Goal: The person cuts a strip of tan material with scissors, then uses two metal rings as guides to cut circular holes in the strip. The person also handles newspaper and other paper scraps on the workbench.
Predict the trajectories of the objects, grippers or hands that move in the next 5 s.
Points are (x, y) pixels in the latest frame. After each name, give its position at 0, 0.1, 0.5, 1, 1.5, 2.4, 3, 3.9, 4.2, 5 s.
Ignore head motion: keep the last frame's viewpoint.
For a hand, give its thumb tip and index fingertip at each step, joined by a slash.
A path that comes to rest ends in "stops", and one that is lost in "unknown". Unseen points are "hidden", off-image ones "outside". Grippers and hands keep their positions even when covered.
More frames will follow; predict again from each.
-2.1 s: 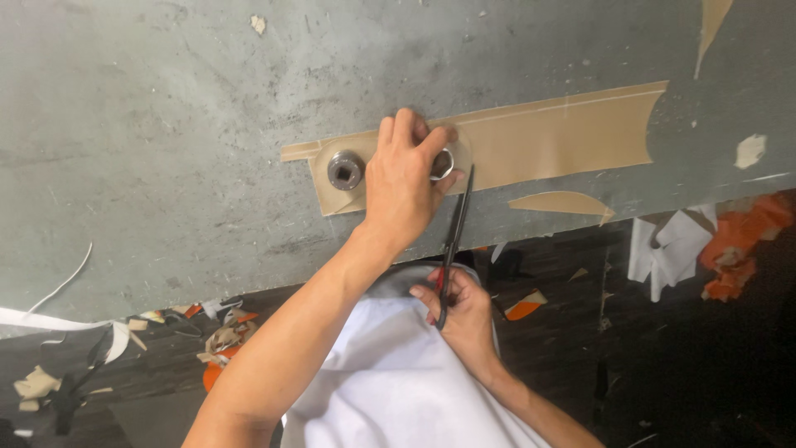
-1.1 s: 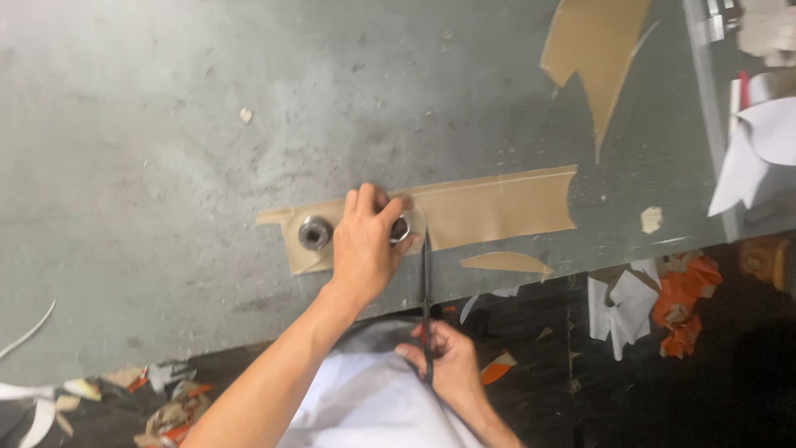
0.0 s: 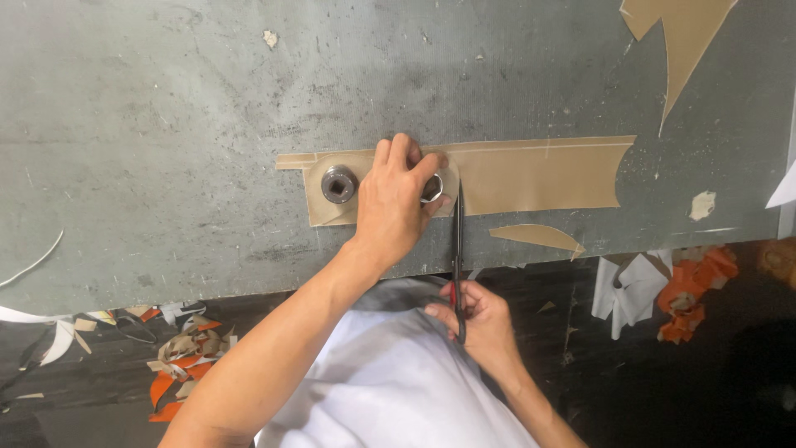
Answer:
black scissors with red-trimmed handles: (459, 261) (462, 256) (470, 251) (488, 230) (507, 200) (527, 156) (535, 132) (519, 104) (521, 97) (500, 98)
left hand: (442, 203)/(442, 163) (443, 204)/(443, 164) (442, 202)/(442, 160) (440, 191)/(439, 147) (446, 167)/(438, 129) (447, 148)/(419, 114) (446, 147)/(420, 112) (448, 153)/(412, 127) (452, 168)/(417, 134) (451, 167)/(418, 137)
right hand: (428, 309)/(440, 295) (431, 306)/(444, 292) (447, 303)/(459, 287) (479, 286)/(486, 268) (512, 259)/(518, 240) (551, 207)/(553, 186) (564, 170)/(567, 151) (554, 133)/(556, 110) (553, 126)/(555, 105) (530, 127)/(533, 104)

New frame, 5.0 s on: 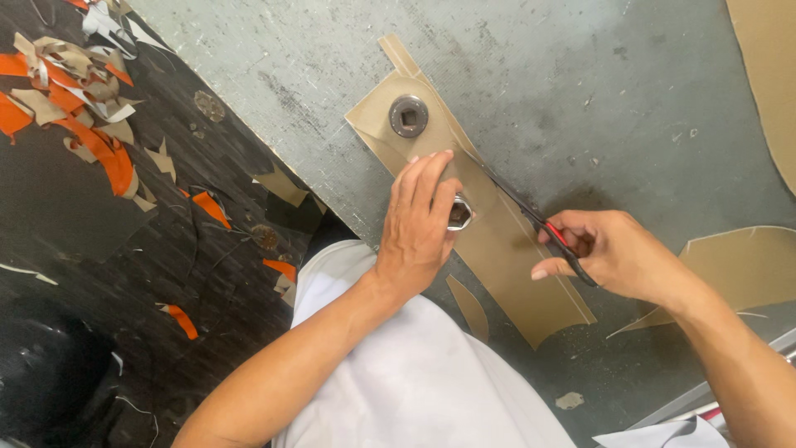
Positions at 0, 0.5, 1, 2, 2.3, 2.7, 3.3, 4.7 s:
black scissors with red-trimmed handles: (537, 220) (539, 215) (552, 192) (486, 272) (458, 270) (454, 267) (488, 254) (494, 208)
left hand: (449, 225)/(456, 185) (447, 227)/(456, 186) (448, 226)/(457, 187) (438, 211)/(448, 172) (445, 207)/(446, 173) (446, 208)/(444, 175) stops
right hand: (532, 271)/(549, 250) (537, 272)/(553, 251) (563, 252)/(571, 223) (481, 311)/(474, 289) (438, 302)/(442, 283) (430, 294)/(438, 282) (462, 286)/(474, 269) (472, 256)/(485, 235)

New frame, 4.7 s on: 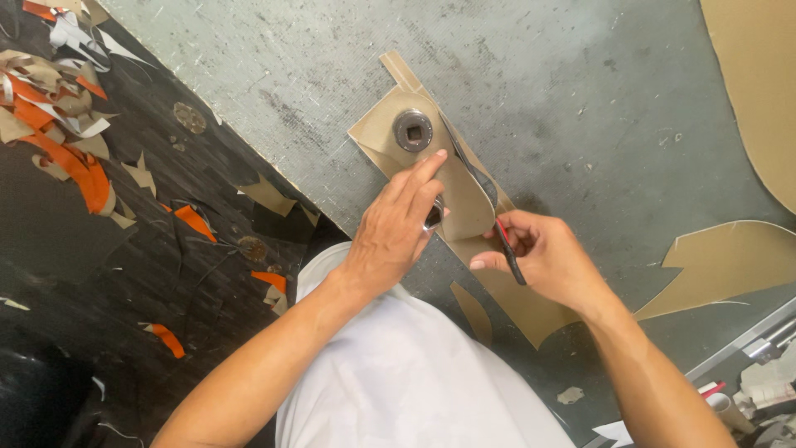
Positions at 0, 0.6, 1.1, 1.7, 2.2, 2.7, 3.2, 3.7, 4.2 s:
black scissors with red-trimmed handles: (491, 214) (492, 199) (492, 199) (501, 181) (514, 179) (570, 346) (597, 276) (461, 314) (446, 298)
long strip of tan material: (483, 230) (483, 230) (483, 230) (483, 230) (483, 230) (483, 230) (508, 204) (503, 197) (503, 197)
left hand: (440, 217)/(438, 186) (437, 219)/(436, 188) (437, 219)/(436, 190) (436, 221)/(435, 191) (433, 220)/(433, 187) (418, 225)/(437, 185) (438, 220)/(445, 182) (431, 210)/(436, 170) (425, 206)/(439, 170)
right hand: (473, 262)/(483, 240) (480, 256)/(490, 238) (482, 255)/(494, 238) (503, 238)/(516, 218) (519, 243)/(539, 216) (562, 400)/(571, 371) (549, 319)/(578, 322) (444, 362)/(453, 337) (431, 352)/(439, 327)

